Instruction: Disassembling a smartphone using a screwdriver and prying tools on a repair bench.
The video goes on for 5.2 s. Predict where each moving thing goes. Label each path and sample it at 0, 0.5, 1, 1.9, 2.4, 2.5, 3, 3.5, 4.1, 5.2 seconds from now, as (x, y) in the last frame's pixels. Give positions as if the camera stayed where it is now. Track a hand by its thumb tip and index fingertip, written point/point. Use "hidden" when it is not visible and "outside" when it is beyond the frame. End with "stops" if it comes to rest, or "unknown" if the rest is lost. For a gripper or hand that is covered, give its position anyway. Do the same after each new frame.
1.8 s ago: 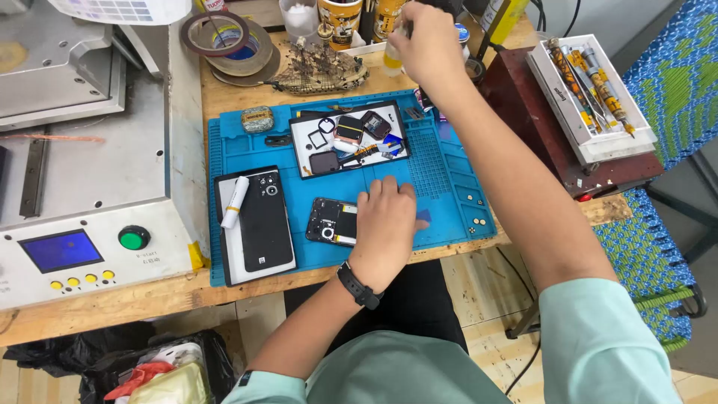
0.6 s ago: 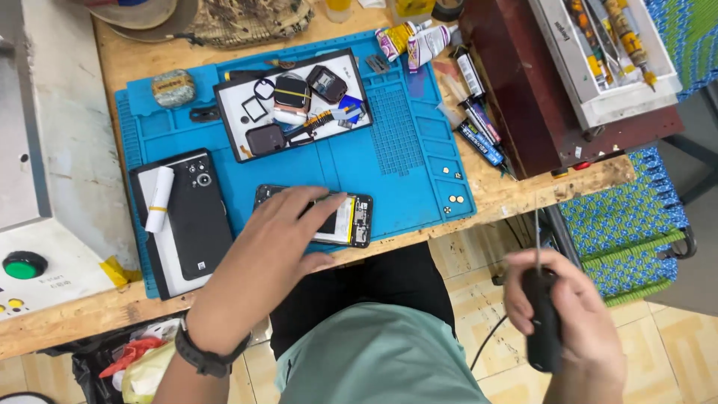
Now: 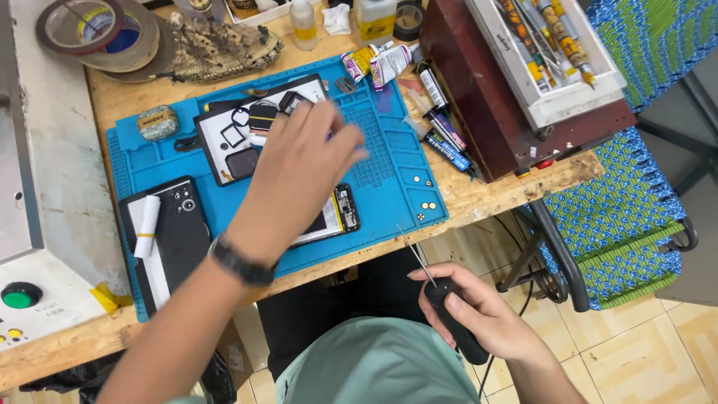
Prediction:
opened smartphone with exposed battery: (322, 215) (322, 215) (322, 215) (301, 215) (304, 220) (304, 221) (304, 226) stops
black electric glue-remover tool with metal rod: (453, 316) (495, 340) (470, 336) (394, 256) (391, 252) (389, 252) (392, 251) (391, 253) (388, 254) (409, 346)
left hand: (363, 150)/(341, 149) (413, 69)/(407, 69) (394, 59)/(396, 66) (317, 239)/(287, 223) (321, 242)/(293, 230) (320, 242)/(291, 235) (315, 248)/(287, 241) (313, 247)/(285, 246) (310, 245)/(282, 248) (298, 321)/(298, 334)
right hand: (449, 300)/(415, 279) (498, 319)/(463, 294) (470, 313)/(436, 285) (377, 256)/(369, 208) (377, 255)/(373, 209) (377, 254)/(372, 209) (379, 255)/(369, 211) (378, 258)/(366, 211) (374, 259)/(364, 211) (398, 369)/(360, 341)

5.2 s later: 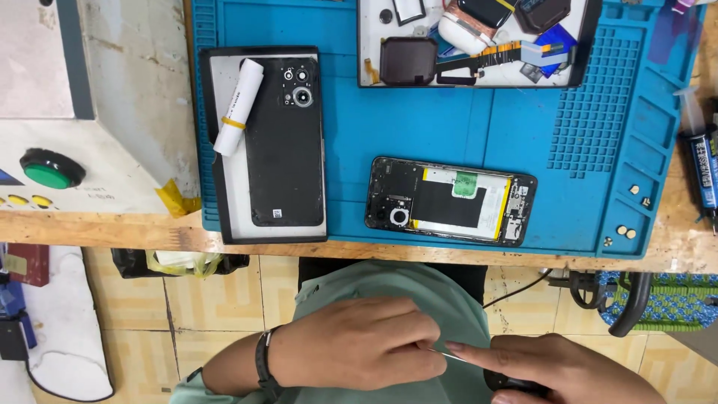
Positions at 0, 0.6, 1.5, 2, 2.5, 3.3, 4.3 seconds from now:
black electric glue-remover tool with metal rod: (518, 384) (524, 388) (508, 274) (498, 265) (499, 266) (533, 284) (578, 364)
left hand: (426, 336)/(426, 355) (346, 337)/(339, 357) (339, 322)/(327, 309) (376, 289)/(363, 283) (376, 279)/(359, 279) (374, 272)/(363, 277) (427, 367)/(428, 345)
right hand: (492, 397)/(451, 342) (509, 393)/(464, 369) (489, 309)/(451, 252) (477, 296)/(439, 240) (474, 300)/(441, 241) (497, 311)/(479, 248) (550, 375)/(525, 308)

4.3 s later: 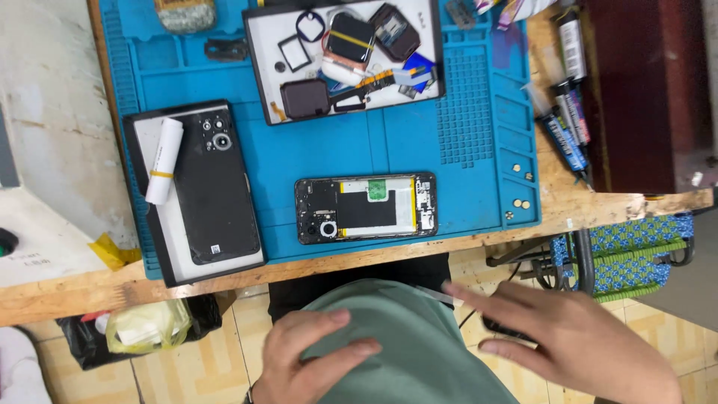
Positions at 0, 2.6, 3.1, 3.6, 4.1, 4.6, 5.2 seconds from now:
yellow patterned precision screwdriver: hidden hidden hidden hidden (349, 183) (328, 195) (303, 206)
left hand: (367, 358)/(364, 336) (298, 311)/(300, 291) unknown
right hand: (486, 344)/(454, 288) outside outside unknown

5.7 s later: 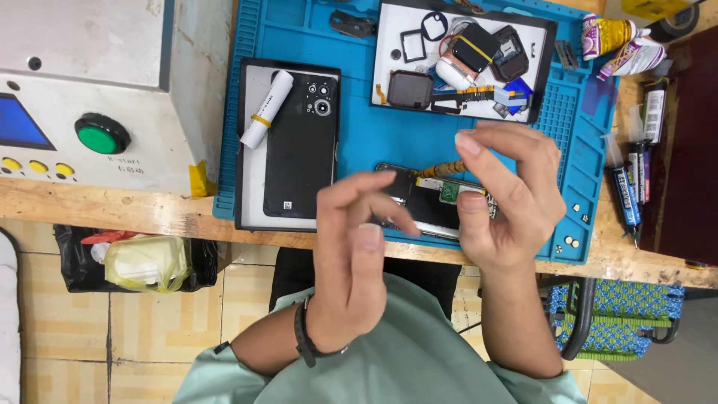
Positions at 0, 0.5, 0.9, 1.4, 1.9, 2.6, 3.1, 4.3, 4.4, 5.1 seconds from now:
yellow patterned precision screwdriver: (444, 169) (447, 170) (448, 161) (500, 160) (452, 171) (443, 176) (440, 184) (427, 202) (426, 204) (427, 198)
left hand: (381, 229)/(391, 169) (415, 227)/(404, 144) (375, 193)/(378, 168) (412, 194)/(405, 189) (288, 187)/(282, 156) (308, 190)/(303, 163) (324, 194)/(320, 168) (398, 245)/(414, 147) (388, 255)/(409, 162) (360, 265)/(378, 197)
right hand: (474, 195)/(461, 146) (456, 183)/(457, 141) (431, 179)/(462, 131) (467, 172)/(556, 121) (428, 191)/(478, 137) (423, 196)/(467, 146) (419, 202)/(454, 157) (448, 233)/(436, 202) (451, 231)/(439, 201) (416, 210)/(441, 183)

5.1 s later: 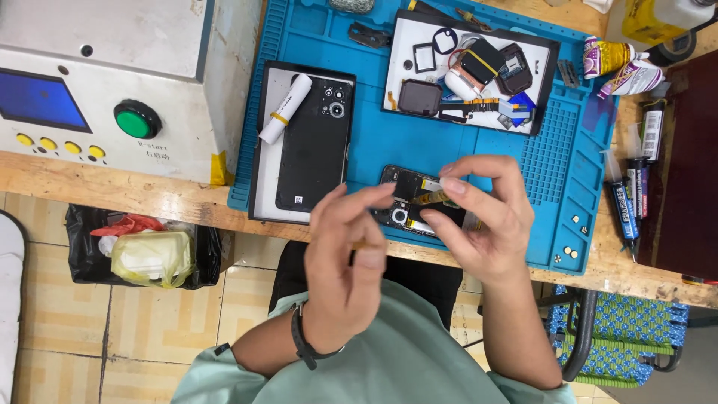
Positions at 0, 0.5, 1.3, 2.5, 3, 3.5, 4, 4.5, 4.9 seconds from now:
yellow patterned precision screwdriver: (435, 198) (470, 181) hidden hidden hidden hidden hidden hidden hidden
left hand: (373, 251)/(390, 193) (406, 214)/(400, 190) (313, 209)/(308, 182) outside outside outside outside outside outside
right hand: (424, 210)/(449, 183) (445, 196)/(502, 155) outside unknown

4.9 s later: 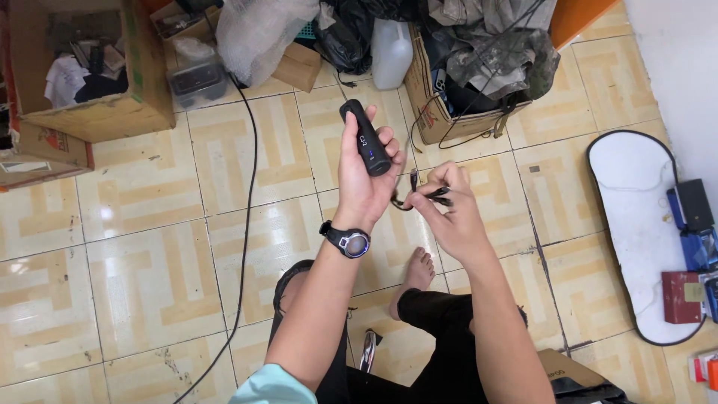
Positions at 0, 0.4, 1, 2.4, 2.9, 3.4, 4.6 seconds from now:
black electric glue-remover tool with metal rod: (366, 137) (376, 130) (396, 139) (474, 44) hidden hidden hidden
black multi-head charging cable: (425, 194) (416, 193) (416, 202) (458, 178) (459, 59) outside hidden
left hand: (348, 115)/(375, 109) (349, 115)/(384, 97) (375, 121)/(409, 101) (376, 113)/(400, 99) (377, 117)/(391, 120) (392, 120)/(397, 122) outside
right hand: (410, 195)/(405, 203) (415, 202)/(407, 194) (423, 198)/(408, 199) (473, 79)/(481, 57) unknown

